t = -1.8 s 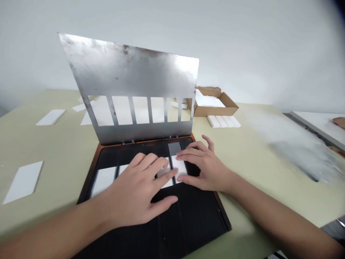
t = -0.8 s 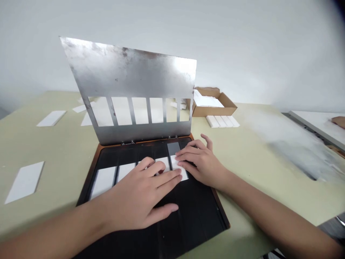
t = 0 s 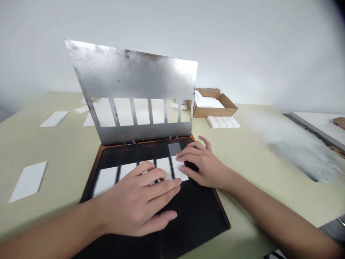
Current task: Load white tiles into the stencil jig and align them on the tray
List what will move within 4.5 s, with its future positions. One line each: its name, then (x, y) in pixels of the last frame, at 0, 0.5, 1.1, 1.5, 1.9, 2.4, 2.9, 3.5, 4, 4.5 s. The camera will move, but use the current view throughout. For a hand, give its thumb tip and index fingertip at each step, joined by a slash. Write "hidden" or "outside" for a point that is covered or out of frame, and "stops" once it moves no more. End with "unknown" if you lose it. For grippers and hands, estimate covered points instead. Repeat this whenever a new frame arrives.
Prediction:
left hand: (173, 205)/(182, 188) (177, 199)/(182, 177) (178, 199)/(182, 178) (177, 198)/(182, 178) (175, 195)/(180, 177) (175, 196)/(180, 177) (174, 196)/(181, 177) (177, 200)/(184, 175) (174, 197)/(182, 178) (174, 196)/(182, 183)
right hand: (181, 168)/(177, 163) (182, 166)/(178, 164) (182, 164)/(178, 156) (182, 161)/(179, 153) (182, 164)/(178, 164) (183, 166)/(178, 165) (183, 170)/(181, 171) (188, 168)/(185, 173) (188, 178)/(182, 178) (188, 179)/(182, 175)

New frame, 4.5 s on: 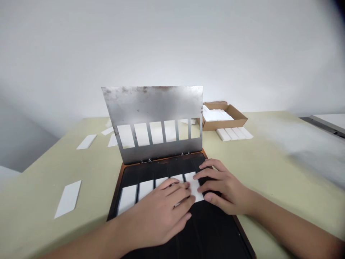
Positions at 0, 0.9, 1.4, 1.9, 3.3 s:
white rectangular tile: (127, 199) outside outside outside hidden
white rectangular tile: (146, 189) (146, 189) (149, 193) (157, 243) hidden
white rectangular tile: (161, 182) (161, 182) (161, 182) (161, 182) (159, 201)
white rectangular tile: (194, 186) (201, 222) outside hidden hidden
left hand: (192, 215)/(199, 200) outside outside/(141, 233) outside/(160, 238) outside/(81, 238)
right hand: (204, 196)/(198, 192) outside/(186, 206) outside unknown

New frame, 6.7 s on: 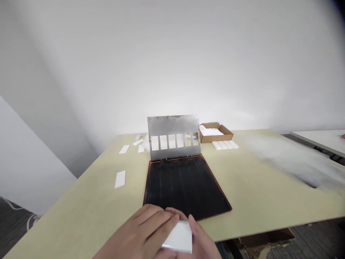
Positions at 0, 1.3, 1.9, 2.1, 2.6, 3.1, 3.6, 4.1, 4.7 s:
stack of white tiles: (178, 237) (198, 163) (210, 145) stops
left hand: (176, 247)/(180, 219) (158, 187)/(162, 180) (150, 178)/(159, 174) (150, 177)/(159, 174) stops
right hand: (189, 217)/(171, 213) (206, 167)/(207, 167) (209, 149)/(209, 144) (211, 147)/(212, 142) (206, 149)/(208, 144) (210, 148)/(212, 142) (210, 147)/(212, 141) (216, 146)/(218, 141) (206, 149)/(207, 143)

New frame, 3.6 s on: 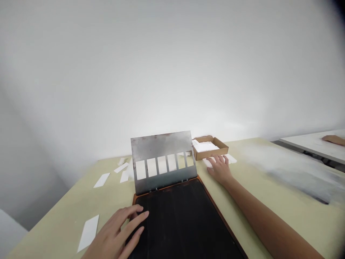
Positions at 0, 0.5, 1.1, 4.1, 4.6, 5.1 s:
clear plastic film sheet: hidden hidden hidden (94, 121) (161, 146) (149, 225)
left hand: (136, 228)/(146, 215) (135, 228)/(143, 213) (136, 228)/(147, 213) (99, 137)/(97, 133) (134, 173)/(123, 132) (146, 166)/(158, 157)
right hand: (208, 165)/(209, 158) (214, 163)/(215, 157) (204, 168)/(204, 160) (230, 140)/(235, 136) (183, 144)/(184, 128) (165, 175)/(150, 157)

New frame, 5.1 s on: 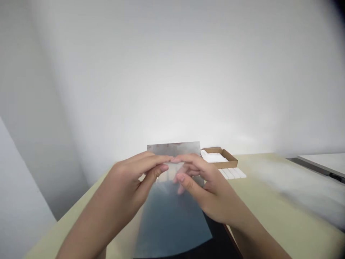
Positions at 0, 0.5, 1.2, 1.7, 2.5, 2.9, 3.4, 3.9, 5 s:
clear plastic film sheet: (167, 212) (154, 215) (145, 235) (174, 199) (167, 232) (151, 233) (139, 240) (141, 238) (154, 227)
left hand: (165, 168)/(174, 162) (165, 181)/(166, 190) (160, 189)/(163, 191) (147, 198)/(164, 181) (175, 158)/(181, 161) (172, 175)/(175, 181) (174, 188)/(175, 190) (172, 189)/(173, 195) (175, 180)/(180, 184)
right hand: (179, 177)/(169, 162) (175, 191)/(171, 189) (175, 193)/(173, 195) (189, 185)/(183, 188) (205, 223)/(186, 255) (184, 179)/(182, 171) unknown

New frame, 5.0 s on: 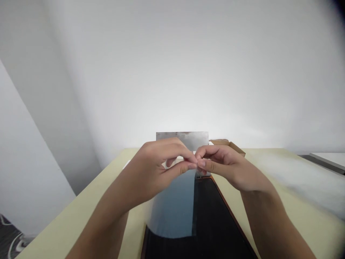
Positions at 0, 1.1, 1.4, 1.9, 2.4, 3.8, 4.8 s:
clear plastic film sheet: (171, 201) (184, 191) (181, 190) (196, 193) (215, 181) (216, 210) (217, 212)
translucent backing strip: hidden hidden hidden (180, 181) (150, 232) (160, 233) (160, 218)
left hand: (190, 163)/(195, 166) (191, 160)/(206, 167) (186, 154)/(201, 165) (151, 179)/(165, 195) (128, 201)/(124, 212) (162, 242)/(168, 223) (161, 209)/(164, 196)
right hand: (198, 163)/(197, 169) (205, 158)/(203, 168) (205, 153)/(203, 164) (216, 142)/(214, 151) (242, 154)/(247, 164) (233, 178)/(236, 186) (232, 178)/(234, 186)

